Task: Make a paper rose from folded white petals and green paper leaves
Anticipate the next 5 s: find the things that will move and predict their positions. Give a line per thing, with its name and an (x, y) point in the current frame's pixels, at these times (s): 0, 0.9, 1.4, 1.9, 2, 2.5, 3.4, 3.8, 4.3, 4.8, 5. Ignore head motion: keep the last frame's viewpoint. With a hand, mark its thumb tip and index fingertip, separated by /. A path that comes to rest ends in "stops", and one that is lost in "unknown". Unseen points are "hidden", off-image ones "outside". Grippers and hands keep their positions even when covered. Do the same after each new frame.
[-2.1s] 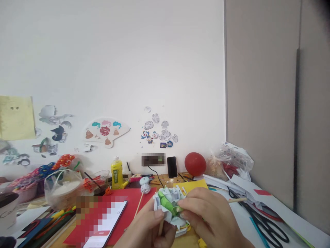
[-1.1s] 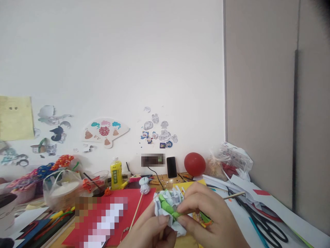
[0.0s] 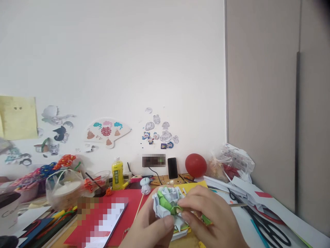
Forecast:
white and green paper rose: (168, 204) (169, 202) (168, 198) (168, 199) (168, 199) (168, 200) (168, 193) (169, 194) (171, 195) (172, 197) (173, 198)
wooden chopstick: (212, 208) (208, 203) (210, 204) (205, 210) (205, 210) (207, 208) (216, 212) (220, 206) (225, 205) stops
left hand: (176, 212)/(174, 196) (176, 208)/(174, 200) (169, 203)/(173, 203) (171, 205)/(172, 204) (171, 205)/(172, 204) (168, 204)/(171, 209) (178, 204)/(169, 179) (178, 207)/(172, 182) stops
right hand: (186, 210)/(180, 208) (193, 221)/(182, 202) (183, 214)/(175, 209) (179, 215)/(174, 216) (178, 217)/(175, 219) (181, 217)/(177, 210) (184, 204)/(180, 198) (185, 201)/(179, 201) (188, 203)/(179, 204) (186, 208)/(178, 207) (186, 206)/(182, 211)

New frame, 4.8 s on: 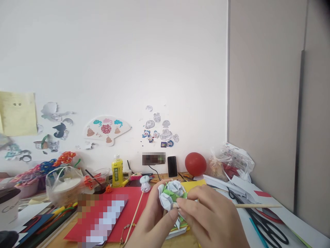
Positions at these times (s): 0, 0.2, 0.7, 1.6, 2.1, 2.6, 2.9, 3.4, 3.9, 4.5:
white and green paper rose: (172, 195) (173, 196) (173, 195) (173, 194) (172, 187) (173, 187) (173, 188) (174, 188) (173, 187) (166, 179)
wooden chopstick: (227, 205) (225, 205) (224, 204) (214, 199) (221, 201) (219, 198) (221, 197) (226, 210) (222, 209) (226, 192)
left hand: (178, 204)/(175, 183) (177, 204)/(174, 182) (177, 213)/(175, 183) (166, 195)/(168, 179) (170, 193)/(167, 175) (174, 193)/(168, 177) (172, 193)/(168, 178) (174, 194)/(169, 178) (173, 194)/(168, 176) (170, 184)/(159, 173)
right hand: (186, 206)/(178, 205) (186, 204)/(182, 209) (183, 205)/(181, 207) (191, 220)/(186, 201) (183, 199)/(179, 192) (187, 193)/(185, 194) (191, 192)/(184, 195) (188, 195)/(183, 199) (191, 198)/(184, 195) (275, 167)/(280, 171)

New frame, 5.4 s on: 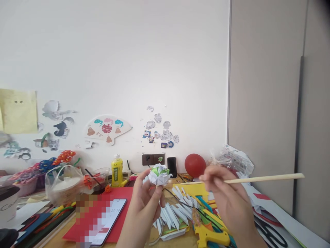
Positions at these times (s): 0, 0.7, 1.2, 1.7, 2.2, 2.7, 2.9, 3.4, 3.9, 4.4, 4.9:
white and green paper rose: (159, 175) (177, 186) (181, 199) (170, 207) (167, 212) (173, 218) (174, 219) (176, 220) (177, 221) (178, 224) (179, 226)
wooden chopstick: (253, 180) (220, 196) (210, 221) (202, 192) (205, 193) (199, 193) (202, 191) (205, 198) (201, 203) (207, 205) (208, 207)
left hand: (166, 181)/(154, 170) (175, 191)/(164, 170) (184, 212)/(175, 186) (180, 218)/(176, 191) (173, 215)/(174, 190) (173, 222)/(180, 199) (175, 222)/(180, 203) (175, 220)/(179, 198) (175, 220)/(182, 204) (176, 222)/(182, 203) (176, 226)/(182, 213)
right hand: (214, 176)/(207, 175) (188, 200)/(189, 170) (177, 220)/(174, 183) (201, 202)/(190, 169) (208, 188)/(203, 195) (203, 192)/(189, 195) (195, 205)/(196, 200) (187, 205)/(204, 212) (193, 206)/(185, 208) (191, 210)/(186, 210) (189, 211)/(181, 204)

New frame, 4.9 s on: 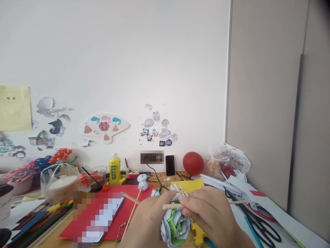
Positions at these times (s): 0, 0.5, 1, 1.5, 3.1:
white and green paper rose: (175, 224) (171, 216) (167, 209) (169, 211) hidden
wooden chopstick: (205, 205) (199, 186) (203, 204) (195, 184) (195, 189)
right hand: (186, 209)/(178, 202) (192, 190)/(191, 194) (183, 193)/(184, 201) (182, 195)/(176, 193) (192, 189)/(189, 187)

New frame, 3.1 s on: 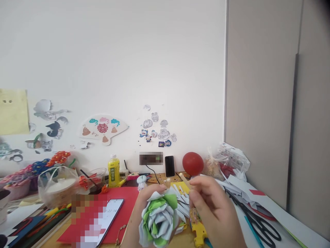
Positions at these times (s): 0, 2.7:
right hand: (191, 190)/(187, 188) (207, 212)/(200, 209)

